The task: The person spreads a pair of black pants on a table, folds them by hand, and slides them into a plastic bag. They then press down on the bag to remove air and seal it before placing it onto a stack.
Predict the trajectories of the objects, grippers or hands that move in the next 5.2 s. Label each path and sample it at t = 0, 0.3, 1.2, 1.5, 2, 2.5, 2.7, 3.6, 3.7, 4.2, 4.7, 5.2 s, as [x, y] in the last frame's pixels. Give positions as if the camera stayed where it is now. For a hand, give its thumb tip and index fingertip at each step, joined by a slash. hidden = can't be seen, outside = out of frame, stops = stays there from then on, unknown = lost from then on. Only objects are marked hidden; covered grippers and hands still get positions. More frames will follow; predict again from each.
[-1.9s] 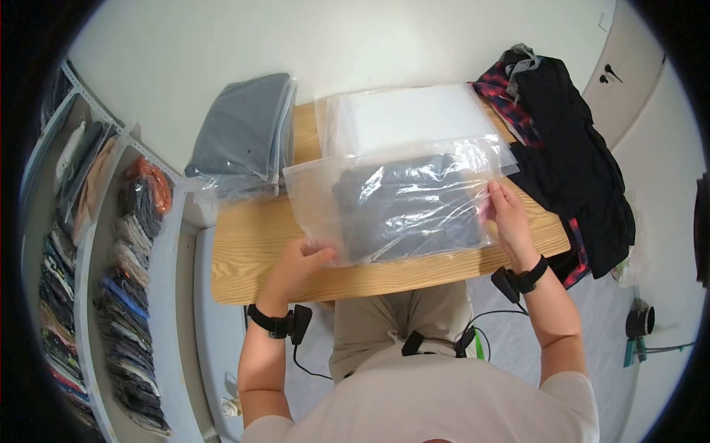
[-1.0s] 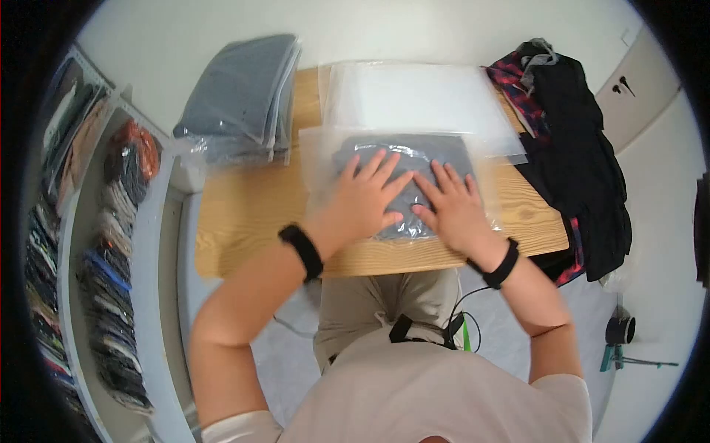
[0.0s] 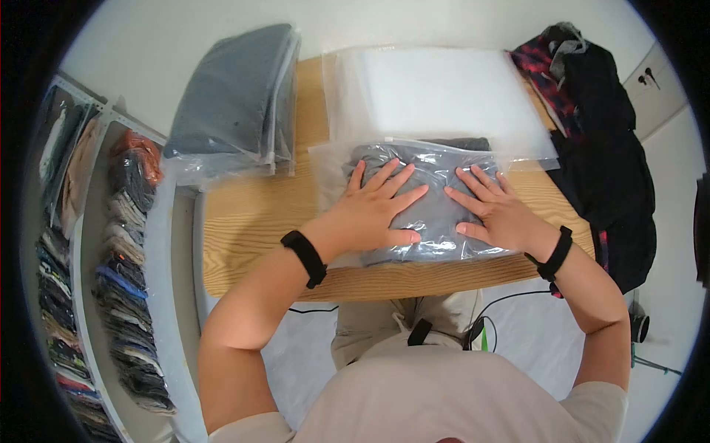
left hand: [412, 240]/[422, 189] [410, 227]/[419, 176] [410, 220]/[414, 173] [421, 251]/[435, 204] [404, 257]/[418, 211] [413, 238]/[413, 179] [413, 229]/[405, 173] [379, 130]/[371, 130] [372, 131]/[363, 130] [306, 145]/[301, 148] [276, 162]/[271, 164] [305, 133]/[309, 143]
right hand: [460, 230]/[451, 191] [462, 207]/[452, 164] [461, 209]/[448, 166] [434, 244]/[434, 207] [444, 242]/[449, 198] [457, 207]/[455, 155] [453, 199]/[447, 147] unknown

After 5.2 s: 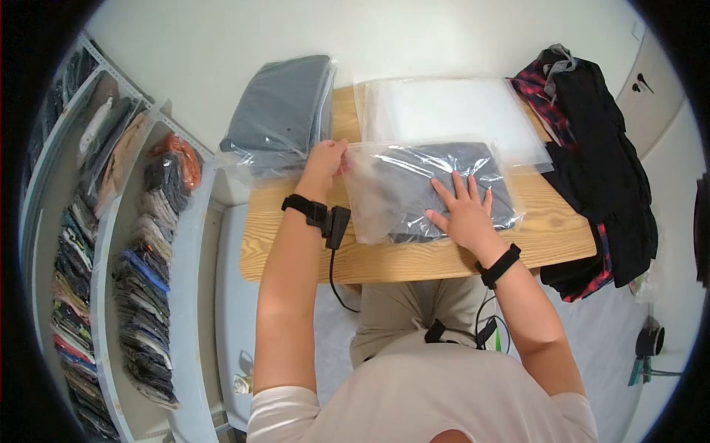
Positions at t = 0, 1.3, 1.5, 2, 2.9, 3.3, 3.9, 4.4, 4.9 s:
clear plastic bag with folded black pants: [436, 190] [437, 193] [436, 190] [441, 186] [418, 215] [424, 209] [422, 226] [419, 230] [416, 230]
left hand: [345, 140]/[346, 150] [345, 230]/[343, 229] [390, 238]/[391, 206] [402, 228]/[417, 197] [320, 263]/[330, 206] [359, 237]/[349, 204] [331, 224]/[344, 231] [331, 216]/[342, 218] [369, 219]/[383, 224]

